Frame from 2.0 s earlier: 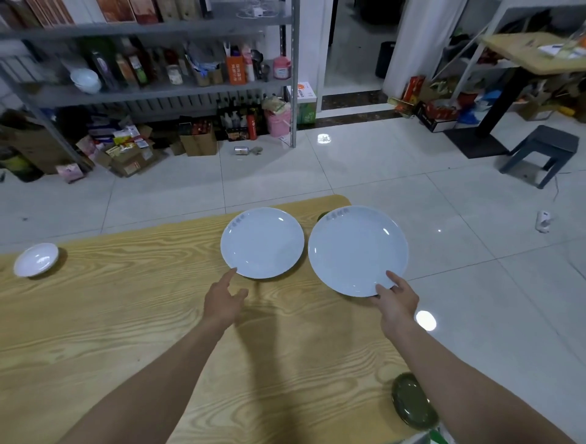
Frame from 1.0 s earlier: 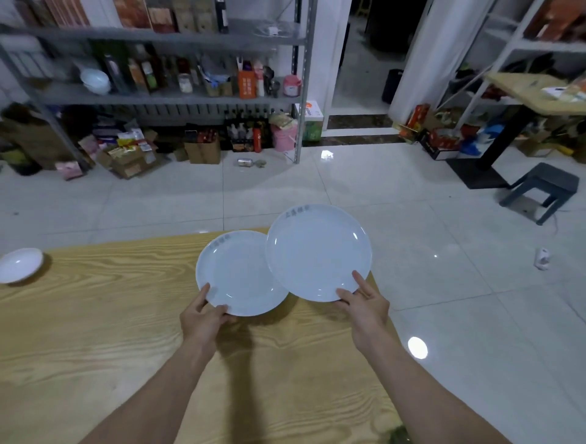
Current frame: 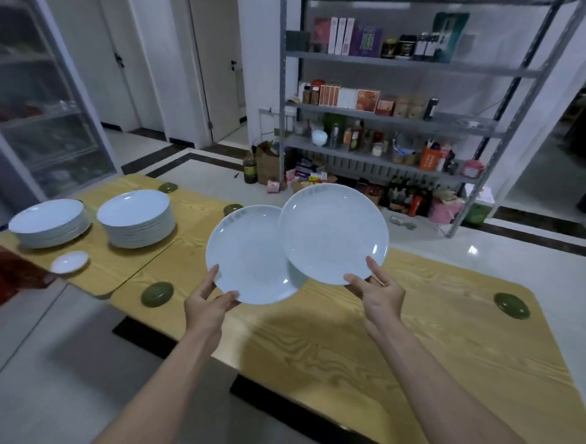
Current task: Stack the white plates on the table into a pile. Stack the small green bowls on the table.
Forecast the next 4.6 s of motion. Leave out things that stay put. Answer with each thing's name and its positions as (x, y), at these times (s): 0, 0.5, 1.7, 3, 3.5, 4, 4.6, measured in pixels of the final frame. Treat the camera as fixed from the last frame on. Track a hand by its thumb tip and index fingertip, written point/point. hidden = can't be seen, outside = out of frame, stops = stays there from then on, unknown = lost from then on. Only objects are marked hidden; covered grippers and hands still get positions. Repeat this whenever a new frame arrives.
large white plate: (256, 255) (131, 238) (95, 197) hidden hidden hidden hidden
large white plate: (333, 233) (231, 217) (160, 206) (139, 214) stops
left hand: (240, 292)/(220, 265) (125, 275)/(103, 255) (93, 216)/(90, 204) (89, 218)/(85, 203) (108, 183)/(110, 169) (130, 171)/(133, 161) (159, 181)/(152, 186)
right hand: (340, 278)/(361, 260) (221, 247)/(244, 232) (131, 210)/(150, 204) (128, 212)/(142, 209) (122, 183)/(139, 165) (141, 172)/(157, 159) (161, 181)/(168, 186)

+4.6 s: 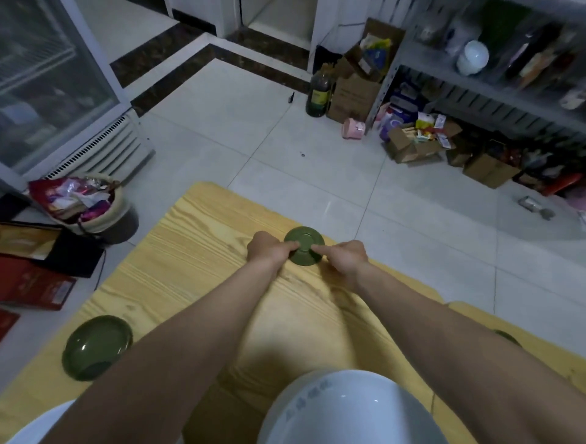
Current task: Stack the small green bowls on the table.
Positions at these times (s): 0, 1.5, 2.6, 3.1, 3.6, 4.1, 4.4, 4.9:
small green bowl: (304, 245) (257, 262) (146, 301) (166, 301) outside outside outside outside
small green bowl: (97, 347) (97, 347) (92, 350) (89, 338) outside outside outside outside
left hand: (301, 241)/(282, 248) (197, 279)/(199, 262) (78, 364)/(82, 341) (68, 360)/(73, 327) outside outside outside outside
right hand: (309, 244)/(324, 255) (277, 278)/(278, 260) (160, 323)/(175, 298) (186, 328)/(198, 298) outside outside outside outside

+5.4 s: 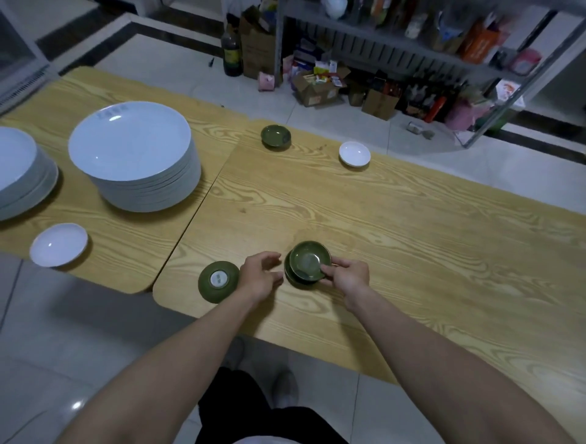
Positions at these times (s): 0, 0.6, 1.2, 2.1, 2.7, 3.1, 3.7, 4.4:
small green bowl: (219, 281) (219, 281) (223, 280) (226, 262) (253, 225) (295, 181) (310, 157) (314, 156)
left hand: (279, 276)/(279, 257) (256, 252)/(257, 233) (220, 281)/(204, 277) (204, 274)/(211, 266) (232, 239)/(237, 228) (253, 187)/(258, 175) (266, 139)/(261, 130) (268, 145)/(263, 130)
right hand: (319, 271)/(325, 262) (304, 242)/(319, 232) (222, 280)/(240, 275) (242, 274)/(235, 267) (263, 237)/(270, 229) (303, 193)/(310, 184) (315, 168)/(321, 161) (319, 168)/(324, 161)

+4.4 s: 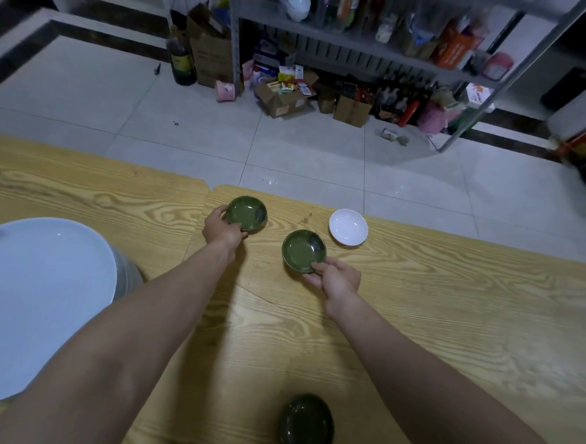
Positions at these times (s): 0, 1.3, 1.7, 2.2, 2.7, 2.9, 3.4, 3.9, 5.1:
small green bowl: (303, 251) (374, 388) (372, 421) (325, 428) (311, 435) outside outside outside hidden
small green bowl: (245, 214) (303, 390) (310, 430) (300, 437) hidden hidden hidden hidden hidden
left hand: (240, 229)/(230, 206) (285, 419)/(275, 369) outside/(284, 402) outside/(279, 414) (275, 441)/(278, 416) (277, 425)/(278, 407) outside/(438, 392) outside outside
right hand: (311, 268)/(318, 260) (379, 403)/(385, 380) (382, 436)/(386, 411) (341, 440)/(346, 418) (328, 441)/(334, 419) (331, 438)/(342, 417) outside/(480, 411) outside outside

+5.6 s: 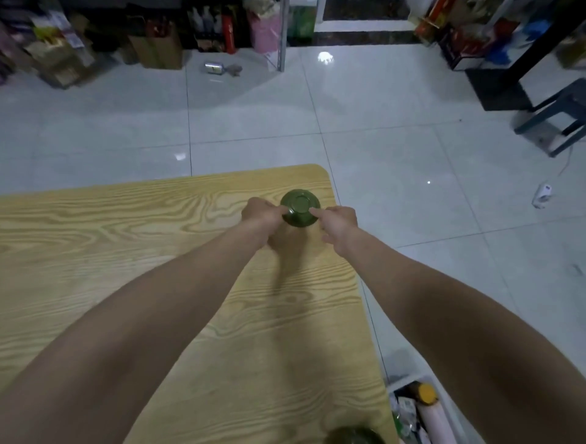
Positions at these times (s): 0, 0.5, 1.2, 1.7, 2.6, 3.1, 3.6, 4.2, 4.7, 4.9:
small green bowl: (299, 208) (300, 207) (293, 228) (296, 231) (376, 398) outside (421, 443) outside outside outside
small green bowl: (353, 437) (353, 437) (353, 437) (353, 437) (353, 437) (357, 443) (354, 429) (246, 443) outside outside
left hand: (289, 207)/(279, 213) (298, 206)/(281, 208) (264, 228)/(280, 218) (274, 232)/(277, 219) (297, 414)/(304, 389) outside/(337, 426) outside/(341, 425) outside outside outside
right hand: (308, 209)/(323, 213) (302, 208)/(322, 212) (310, 246)/(304, 228) (308, 246)/(313, 228) outside/(406, 438) outside outside outside outside outside

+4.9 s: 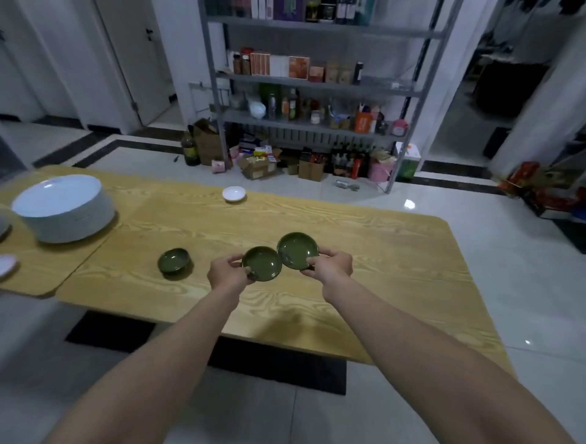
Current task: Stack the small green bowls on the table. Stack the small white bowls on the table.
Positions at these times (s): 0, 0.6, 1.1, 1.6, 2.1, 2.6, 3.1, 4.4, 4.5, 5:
small green bowl: (298, 251) (196, 233) (186, 236) (183, 252) (176, 263) (175, 273) (175, 273) hidden hidden hidden
small green bowl: (262, 264) (166, 258) (167, 260) (170, 265) hidden hidden hidden hidden hidden hidden
small white bowl: (6, 265) (6, 265) (6, 265) (6, 265) (6, 265) (6, 265) (6, 265) outside outside (72, 241)
left hand: (250, 275)/(245, 258) (154, 263)/(147, 253) (154, 260)/(149, 254) (155, 262)/(154, 257) (151, 263)/(153, 260) (111, 238)/(107, 225) (16, 240)/(6, 222) outside outside (16, 248)/(20, 234)
right hand: (306, 265)/(313, 252) (203, 238)/(207, 227) (191, 238)/(196, 231) (186, 251)/(192, 245) (179, 261)/(188, 254) (119, 245)/(127, 222) (36, 242)/(37, 219) (9, 267)/(9, 263) (10, 261)/(8, 258) (84, 233)/(82, 233)

